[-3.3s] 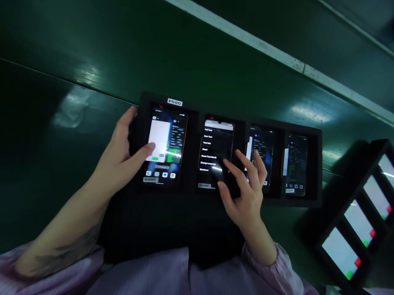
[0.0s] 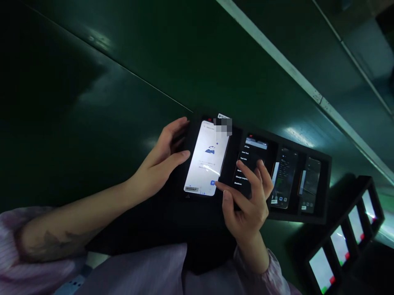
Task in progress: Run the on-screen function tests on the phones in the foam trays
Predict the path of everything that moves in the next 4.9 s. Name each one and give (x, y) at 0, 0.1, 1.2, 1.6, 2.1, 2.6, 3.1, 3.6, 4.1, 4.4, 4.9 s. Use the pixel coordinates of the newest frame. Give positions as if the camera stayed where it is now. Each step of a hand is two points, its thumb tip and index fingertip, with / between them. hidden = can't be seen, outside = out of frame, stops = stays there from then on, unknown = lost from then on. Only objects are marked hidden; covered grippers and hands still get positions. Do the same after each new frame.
left hand: (189, 149)/(187, 119) (188, 151)/(188, 120) (200, 176)/(201, 131) (198, 172)/(199, 128) (195, 175)/(202, 133) (198, 174)/(201, 128) (201, 140)/(197, 104) (204, 138)/(196, 98) (201, 164)/(203, 118) (206, 151)/(199, 115) (196, 161)/(194, 112)
right hand: (225, 188)/(213, 184) (220, 188)/(208, 186) (221, 189)/(210, 187) (208, 189)/(204, 178) (221, 188)/(210, 186) (236, 191)/(220, 186) (234, 190)/(219, 187) (234, 191)/(218, 189) (243, 199)/(226, 198) (241, 197)/(224, 197) (249, 205)/(228, 202)

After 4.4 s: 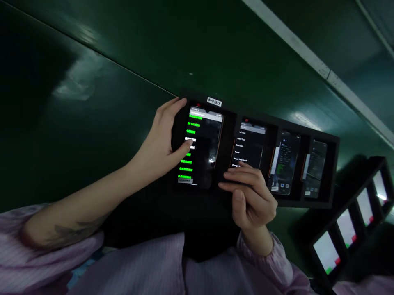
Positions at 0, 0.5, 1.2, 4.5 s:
left hand: (196, 138)/(186, 99) (187, 150)/(181, 97) (188, 157)/(181, 97) (250, 175)/(263, 166)
right hand: (235, 185)/(217, 186) (243, 193)/(221, 191) (266, 177)/(255, 169) (294, 193)/(298, 180)

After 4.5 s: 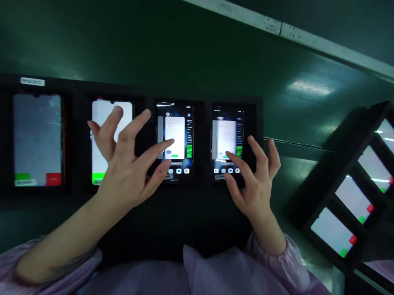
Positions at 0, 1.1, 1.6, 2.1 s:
left hand: (161, 160)/(174, 147) (175, 168)/(189, 150) (158, 157)/(167, 132) (158, 157)/(165, 124)
right hand: (226, 169)/(227, 153) (232, 167)/(230, 154) (223, 171)/(227, 149) (227, 173)/(234, 148)

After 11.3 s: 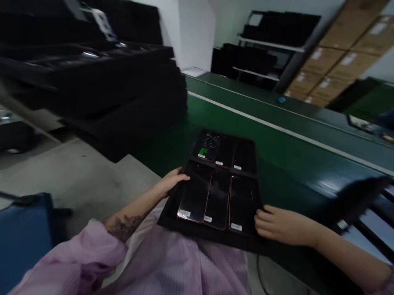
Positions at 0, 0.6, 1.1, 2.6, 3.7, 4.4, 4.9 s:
black foam tray with six phones: (219, 182) (239, 174) stops
left hand: (199, 171)/(196, 169) (233, 175)/(236, 158) (227, 169)/(231, 154) (226, 168)/(230, 156) (226, 168)/(231, 156) (213, 170)/(213, 150) (222, 151)/(215, 139)
right hand: (255, 224)/(257, 229) (247, 181)/(249, 172) (241, 178)/(247, 170) (242, 186)/(244, 179) (247, 183)/(261, 189) (259, 199)/(251, 195) (238, 192)/(234, 185)

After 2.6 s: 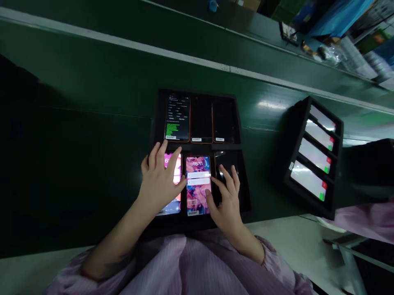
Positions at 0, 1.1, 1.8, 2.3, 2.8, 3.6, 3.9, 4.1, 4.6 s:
black foam tray with six phones: (200, 152) (200, 152) (200, 152) (198, 153) (199, 152) (194, 171) stops
left hand: (180, 170)/(178, 148) (180, 171)/(179, 148) (162, 188)/(146, 152) (161, 148)/(140, 125) (157, 137)/(150, 120) (181, 138)/(164, 111) (184, 136)/(168, 108) (182, 139)/(167, 108) (171, 147)/(150, 115)
right hand: (208, 187)/(207, 176) (213, 181)/(229, 172) (231, 193)/(221, 191) (206, 197)/(198, 191) (233, 151)/(243, 135) (232, 158)/(229, 150) (220, 137)/(225, 136) (219, 136)/(225, 129) (206, 139)/(201, 134)

